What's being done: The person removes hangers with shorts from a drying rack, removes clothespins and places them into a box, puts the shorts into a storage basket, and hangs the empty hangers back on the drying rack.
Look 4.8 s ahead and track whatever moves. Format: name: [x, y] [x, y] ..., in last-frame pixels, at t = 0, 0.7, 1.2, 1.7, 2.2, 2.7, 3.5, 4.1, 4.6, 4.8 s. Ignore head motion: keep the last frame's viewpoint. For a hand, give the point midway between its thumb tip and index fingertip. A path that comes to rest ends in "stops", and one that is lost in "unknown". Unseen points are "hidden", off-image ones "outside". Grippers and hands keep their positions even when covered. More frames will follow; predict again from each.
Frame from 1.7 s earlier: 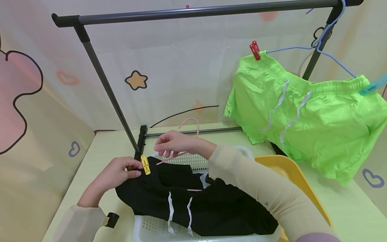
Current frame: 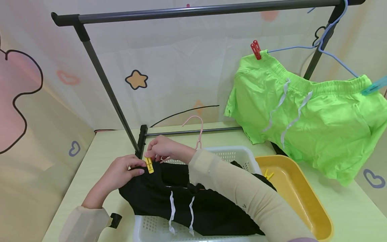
yellow clothespin: [149, 165] [151, 162] [153, 153] [165, 138] [181, 133] [194, 136] [225, 136] [244, 139] [257, 144] [261, 147]
right hand: [152, 154] [155, 151] [159, 142] [170, 129] [184, 124] [197, 127] [225, 127] [243, 130] [255, 134] [259, 137]

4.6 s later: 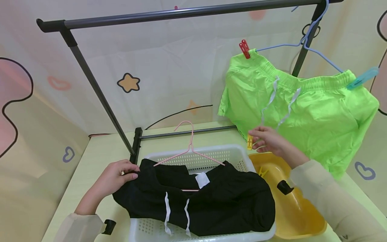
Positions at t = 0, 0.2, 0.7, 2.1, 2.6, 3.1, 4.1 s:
yellow clothespin: [250, 143] [254, 145] [262, 156] [272, 178] [271, 181] [271, 182] [271, 184]
right hand: [247, 133] [251, 135] [258, 145] [266, 166] stops

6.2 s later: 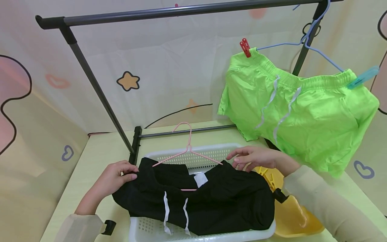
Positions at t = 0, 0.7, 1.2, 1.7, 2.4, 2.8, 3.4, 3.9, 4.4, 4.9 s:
pink wire hanger: [189, 161] [189, 160] [188, 160] [188, 160] [190, 158] [190, 156] [189, 153] [184, 152] [179, 151] [178, 153]
black shorts with white drawstring: [193, 200] [194, 200] [193, 201] [193, 201] [194, 200] [196, 198] [196, 196] [197, 192] stops
left hand: [144, 171] [143, 171] [147, 166] [156, 164] [163, 160] [167, 155] [172, 152] [178, 148] stops
right hand: [230, 157] [228, 164] [228, 165] [228, 166] [229, 167] [232, 167] [233, 166] [228, 163] [227, 163] [225, 163]

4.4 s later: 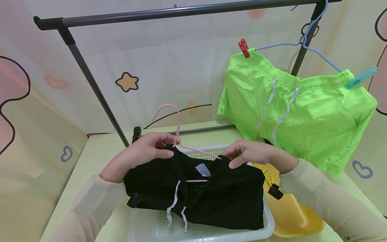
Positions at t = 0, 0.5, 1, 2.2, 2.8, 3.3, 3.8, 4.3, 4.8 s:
pink wire hanger: [178, 152] [177, 153] [176, 153] [171, 155] [169, 155] [167, 156] [167, 154] [174, 155] [178, 156]
left hand: [180, 147] [180, 149] [179, 149] [171, 149] [170, 151] [169, 150] [170, 149] [177, 150] [179, 152]
right hand: [225, 163] [224, 164] [228, 164] [245, 160] [249, 160] [249, 161] [246, 166] [250, 167] [251, 163]

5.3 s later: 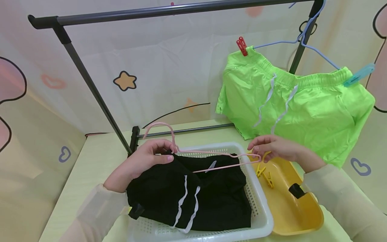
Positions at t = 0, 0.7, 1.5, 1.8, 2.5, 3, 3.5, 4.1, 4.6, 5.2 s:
pink wire hanger: [177, 157] [180, 157] [183, 156] [184, 157] [195, 153] [205, 148] [215, 144] [226, 138] [233, 133] [239, 117]
left hand: [179, 153] [182, 153] [184, 151] [186, 151] [185, 152] [181, 153] [176, 152] [170, 150] [165, 150] [163, 152]
right hand: [250, 149] [237, 144] [229, 154] [230, 155] [242, 151] [251, 145] [261, 143] [272, 138] [281, 134] [285, 126]

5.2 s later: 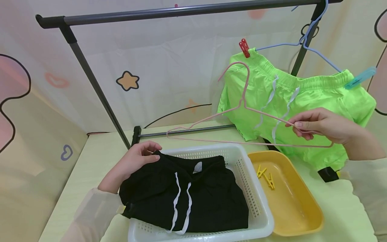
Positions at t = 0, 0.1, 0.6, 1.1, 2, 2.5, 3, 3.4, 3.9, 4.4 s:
pink wire hanger: [241, 118] [240, 116] [228, 102] [220, 91] [211, 58] [203, 56] [208, 63] [206, 68] stops
left hand: [165, 151] [165, 152] [163, 153] [163, 153] [161, 155] [161, 155] [160, 155] [160, 156] [157, 157] [145, 160]
right hand: [287, 127] [284, 126] [267, 120] [258, 116] [247, 94] [235, 89] [238, 92] [242, 94] [246, 100] [251, 104]

